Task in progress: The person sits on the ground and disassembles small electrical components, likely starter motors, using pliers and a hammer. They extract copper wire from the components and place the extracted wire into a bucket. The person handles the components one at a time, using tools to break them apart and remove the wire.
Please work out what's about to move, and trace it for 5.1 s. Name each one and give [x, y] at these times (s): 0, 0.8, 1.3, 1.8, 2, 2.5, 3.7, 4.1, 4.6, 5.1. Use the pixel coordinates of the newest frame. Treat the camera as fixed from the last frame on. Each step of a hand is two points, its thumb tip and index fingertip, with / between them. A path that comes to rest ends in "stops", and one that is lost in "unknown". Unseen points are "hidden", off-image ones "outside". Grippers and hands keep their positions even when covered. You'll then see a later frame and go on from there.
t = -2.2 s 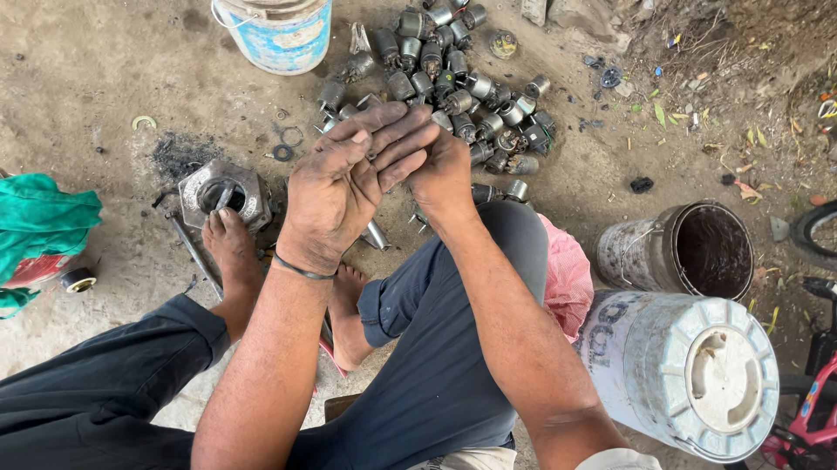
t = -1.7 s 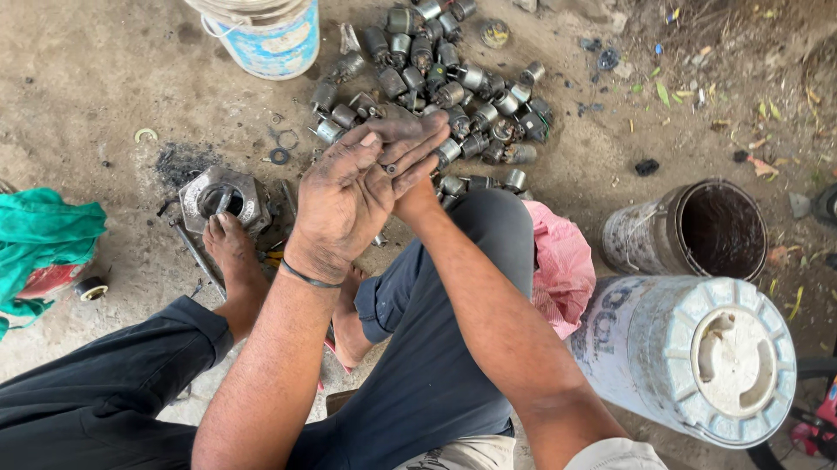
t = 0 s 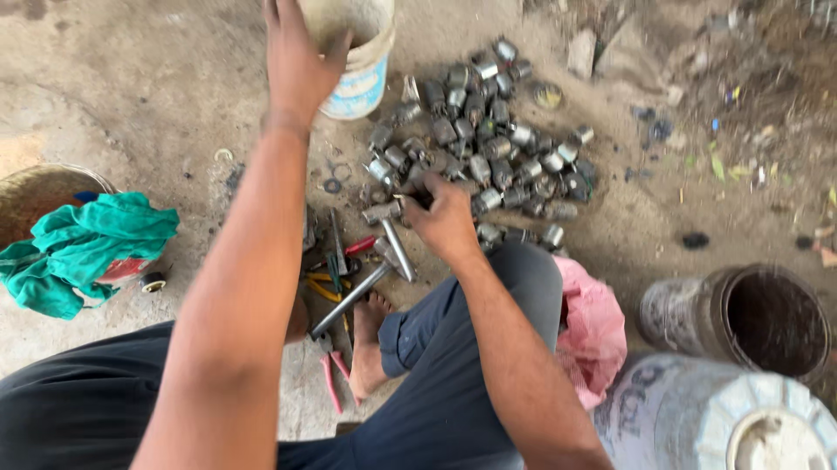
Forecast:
yellow-handled pliers: [322, 282] [322, 282] [322, 282] [322, 282] [322, 282] [322, 284] [295, 212] [284, 198] [271, 209] [280, 199]
small brass contact piece: [400, 198] [392, 172] [277, 166] [120, 157] [40, 152] [22, 148] hidden [103, 149] [143, 165] hidden
right hand: [409, 200]/[410, 192] [400, 190]/[404, 175] [344, 242]/[349, 231] [315, 300]/[318, 291] [313, 290]/[316, 288] [300, 286]/[308, 273] [225, 211]/[220, 198] [242, 247]/[244, 255] [224, 254]/[224, 235] [264, 230]/[247, 243]

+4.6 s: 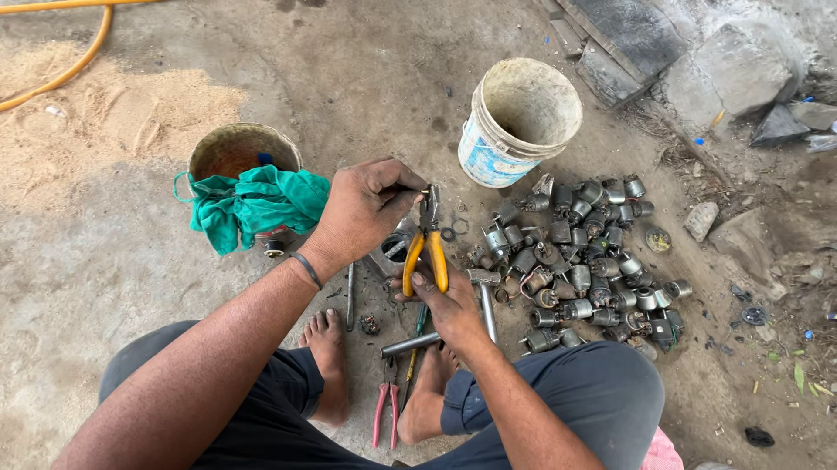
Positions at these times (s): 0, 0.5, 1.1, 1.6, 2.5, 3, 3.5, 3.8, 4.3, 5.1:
yellow-handled pliers: [426, 244] [448, 242] [445, 200] [442, 160] [390, 242] [370, 258] [365, 260] [364, 261] [364, 266] [414, 282]
pink-handled pliers: [387, 403] [387, 403] [387, 403] [393, 426] [473, 246] [476, 266] [473, 271] [478, 272] [483, 275] [483, 286]
small brass contact piece: [425, 192] hidden hidden hidden [434, 186] [435, 221] [429, 227] [431, 231] [430, 239] [455, 235]
left hand: [416, 199]/[415, 188] [459, 264]/[457, 249] unknown
right hand: [413, 276]/[410, 257] [457, 272]/[431, 274] [386, 402]/[405, 385] [368, 389]/[386, 389] [453, 285]/[447, 295] [472, 287]/[479, 269] [473, 297]/[481, 274] [475, 295]/[482, 271] [481, 297]/[487, 273] [471, 301]/[480, 288]

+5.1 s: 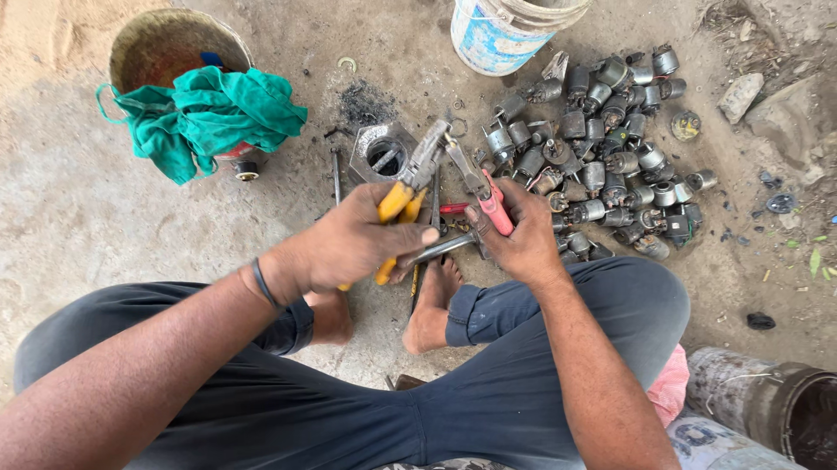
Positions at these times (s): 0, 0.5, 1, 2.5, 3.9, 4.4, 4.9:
yellow-handled pliers: [405, 195] [414, 186] [422, 198] [420, 190] hidden [301, 241] [301, 241]
pink-handled pliers: [484, 193] [480, 182] [548, 134] [448, 213] stops
small round motor end cap: [364, 245] [364, 245] [364, 245] [364, 245] [364, 245] [389, 226] [416, 206]
left hand: [432, 236]/[419, 234] [451, 214]/[441, 220] [449, 239]/[440, 234] [410, 222]/[401, 193] [315, 243]/[309, 229] [370, 245]/[370, 244] [413, 206]/[415, 199]
right hand: [470, 212]/[480, 197] [485, 194]/[495, 187] [521, 164]/[534, 164] [472, 179]/[460, 168] [553, 138]/[547, 144] [548, 147]/[542, 147] [525, 140]/[527, 140]

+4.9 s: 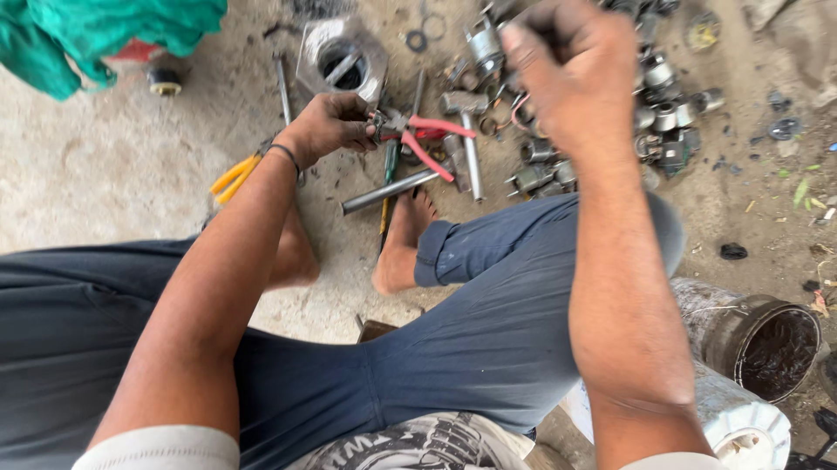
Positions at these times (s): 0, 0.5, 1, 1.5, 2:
small round motor end cap: [377, 127] [388, 96] [329, 72] [355, 92] hidden
left hand: [374, 127]/[377, 118] [369, 70]/[384, 81] [337, 83]/[339, 57] [354, 109]/[353, 77] [361, 119]/[354, 83]
right hand: [511, 35]/[514, 37] [513, 42]/[525, 39] [525, 58]/[530, 57] [505, 54]/[515, 50] [478, 57]/[491, 50]

